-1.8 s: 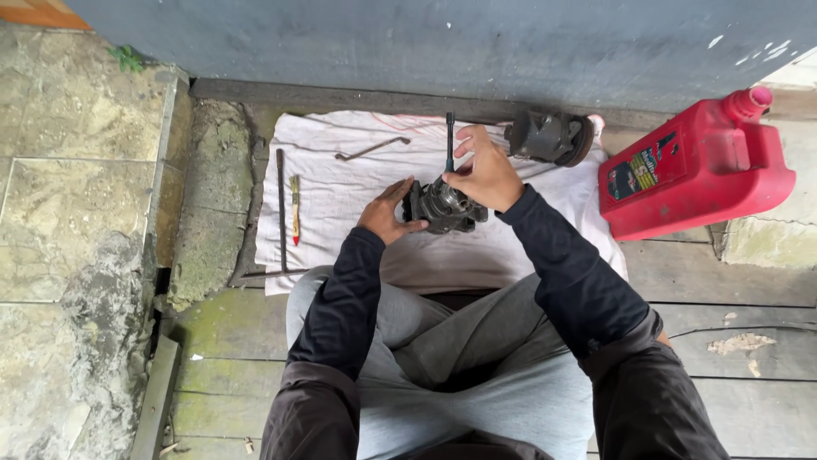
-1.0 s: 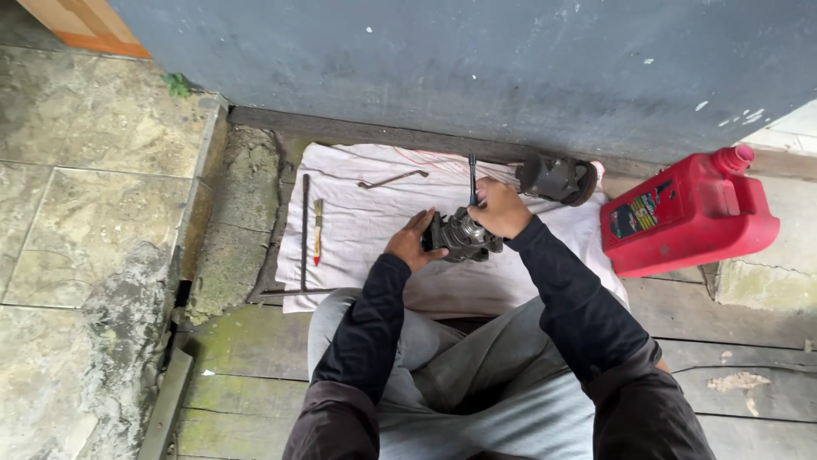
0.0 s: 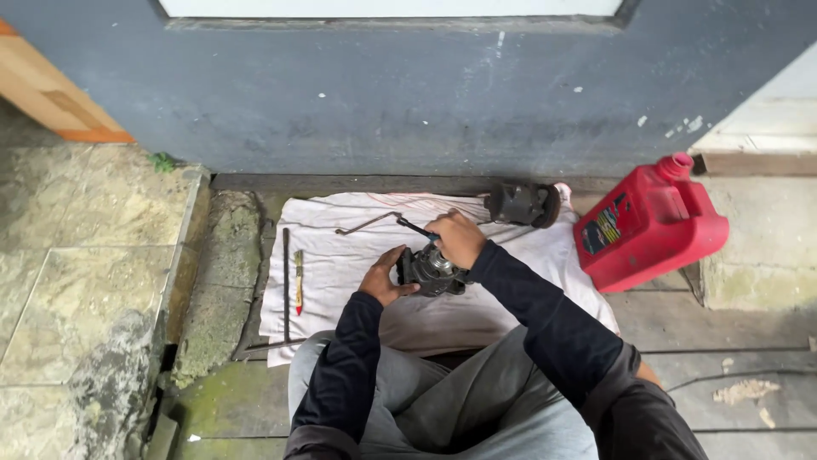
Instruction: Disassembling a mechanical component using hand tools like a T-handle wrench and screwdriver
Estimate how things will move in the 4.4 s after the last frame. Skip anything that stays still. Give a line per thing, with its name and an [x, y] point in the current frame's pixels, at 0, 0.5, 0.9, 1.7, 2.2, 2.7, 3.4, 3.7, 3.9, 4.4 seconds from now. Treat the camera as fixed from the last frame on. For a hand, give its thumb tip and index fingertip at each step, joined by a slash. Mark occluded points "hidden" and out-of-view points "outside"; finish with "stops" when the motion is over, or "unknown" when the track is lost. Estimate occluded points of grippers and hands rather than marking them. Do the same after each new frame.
black Y-shaped socket wrench: [431, 235] [438, 242] [431, 240] [441, 239] [448, 242] [452, 235] [441, 241] stops
right hand: [436, 243]/[428, 235] [434, 240]/[427, 235] [421, 241]/[422, 238] [439, 254]/[447, 209] [450, 248]/[441, 239] [435, 242]/[442, 243] [451, 243]/[436, 235] [445, 239]/[435, 246] [439, 247]/[437, 240] [441, 245]/[435, 236]

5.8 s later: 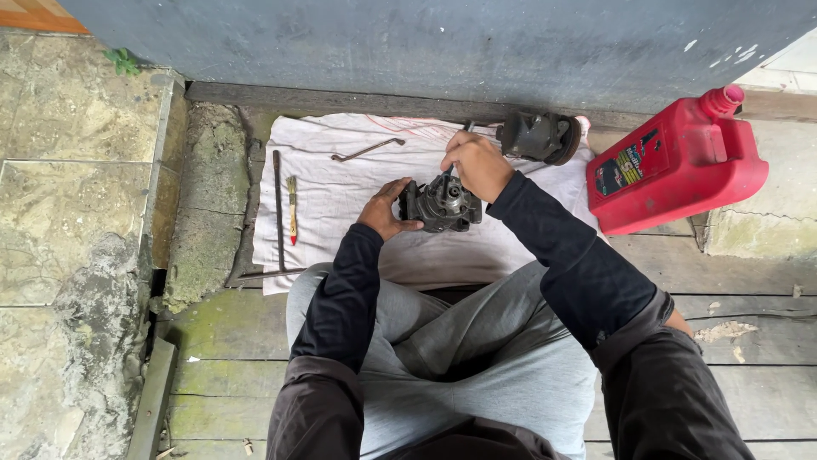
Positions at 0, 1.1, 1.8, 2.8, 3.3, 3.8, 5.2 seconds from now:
right hand: [456, 159]/[443, 169] [460, 162]/[448, 170] [459, 175]/[441, 157] [458, 167]/[448, 175] [446, 175]/[465, 154] [459, 165]/[443, 182] [463, 165]/[449, 177]

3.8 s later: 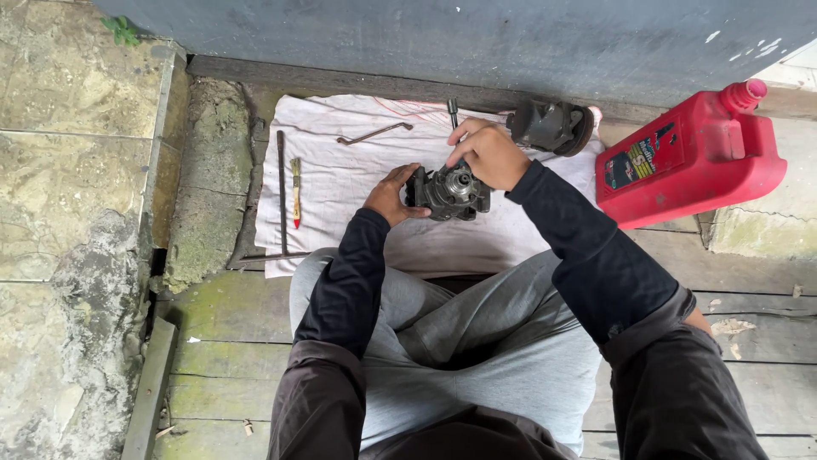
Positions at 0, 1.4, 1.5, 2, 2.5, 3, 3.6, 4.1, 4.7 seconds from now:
right hand: [466, 149]/[449, 166] [470, 149]/[456, 161] [466, 152]/[453, 167] [457, 143]/[468, 160] [464, 170]/[459, 162] [470, 155]/[460, 165] [466, 164]/[459, 147] [460, 166]/[453, 156] [471, 165]/[455, 162]

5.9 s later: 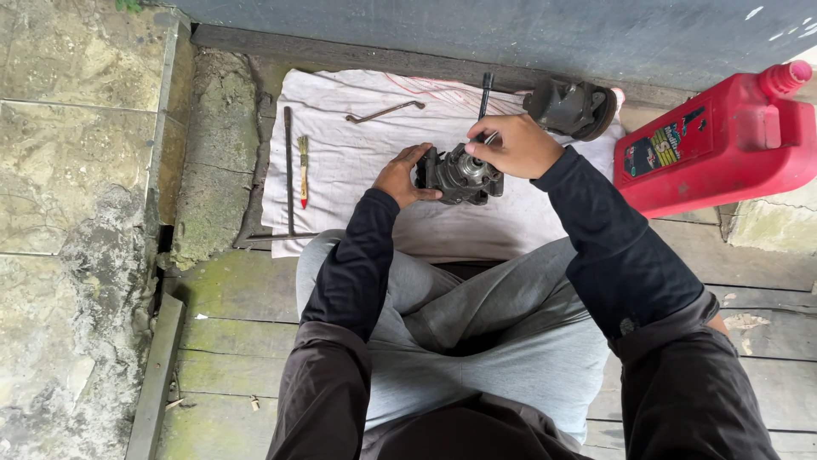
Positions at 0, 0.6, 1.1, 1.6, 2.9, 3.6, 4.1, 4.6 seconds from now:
black Y-shaped socket wrench: [480, 132] [473, 135] [471, 137] [512, 113] [524, 186] stops
offset ring spanner: [386, 111] [386, 111] [386, 111] [386, 111] [386, 111] [380, 117] [376, 122] [350, 110]
gray metal compressor with exposed shaft: [460, 174] [459, 174] [460, 174] [458, 175] [454, 179] [449, 183] stops
left hand: [443, 195]/[431, 141] [442, 195]/[431, 140] [442, 196]/[432, 141] [436, 200]/[428, 145] [433, 198]/[422, 145] [361, 125]/[352, 115] [357, 136]/[362, 130] [336, 128]/[338, 122]
right hand: [473, 151]/[469, 139] [484, 149]/[472, 143] [485, 146]/[477, 136] [522, 130]/[522, 97] [526, 201]/[536, 177] [483, 206]/[479, 169] stops

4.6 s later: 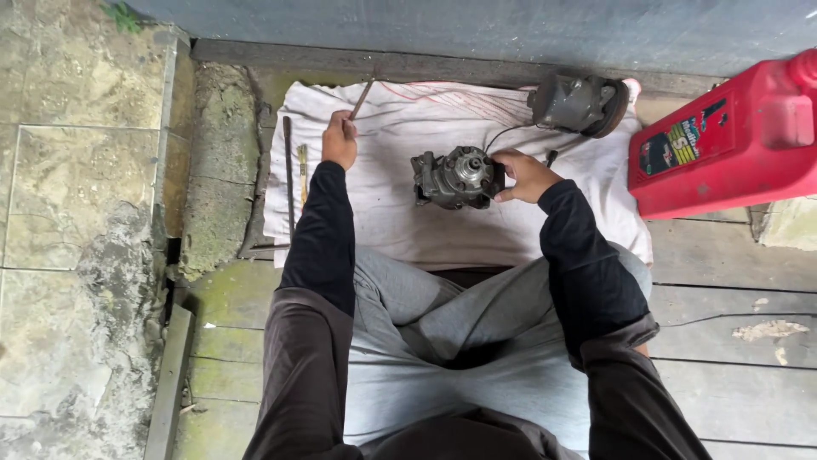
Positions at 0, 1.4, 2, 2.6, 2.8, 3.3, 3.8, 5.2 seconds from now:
offset ring spanner: [357, 105] [356, 102] [371, 104] [435, 167] [437, 166] [444, 192] [445, 174] [427, 153]
left hand: [349, 122]/[351, 115] [351, 116]/[347, 106] [381, 112]/[367, 116] [415, 170]/[405, 169] [419, 167]/[405, 167] [427, 193]/[416, 205] [422, 179]/[429, 180] [417, 155]/[411, 146]

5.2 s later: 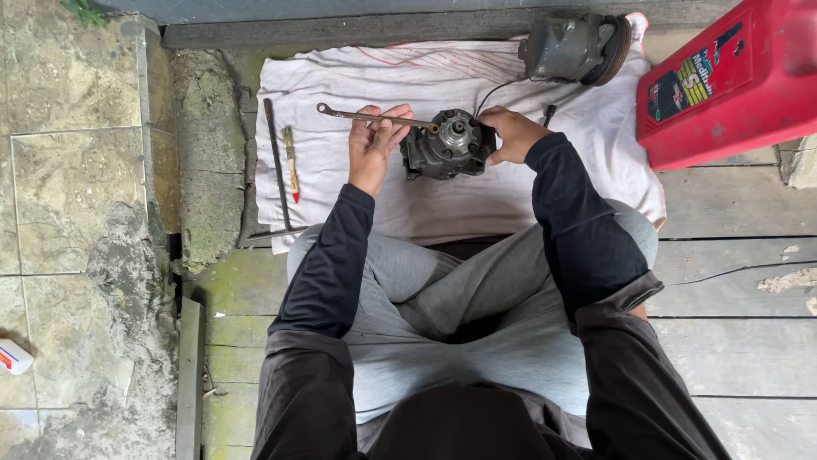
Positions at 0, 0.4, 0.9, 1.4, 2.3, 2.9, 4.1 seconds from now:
offset ring spanner: [378, 119] [377, 121] [377, 127] [386, 152] [386, 132] [407, 178] [405, 122]
left hand: [384, 121]/[376, 111] [390, 122]/[380, 116] [385, 127]/[376, 121] [394, 146]/[402, 151] [394, 129]/[384, 145] [415, 166]/[414, 183] [433, 119]/[433, 129]

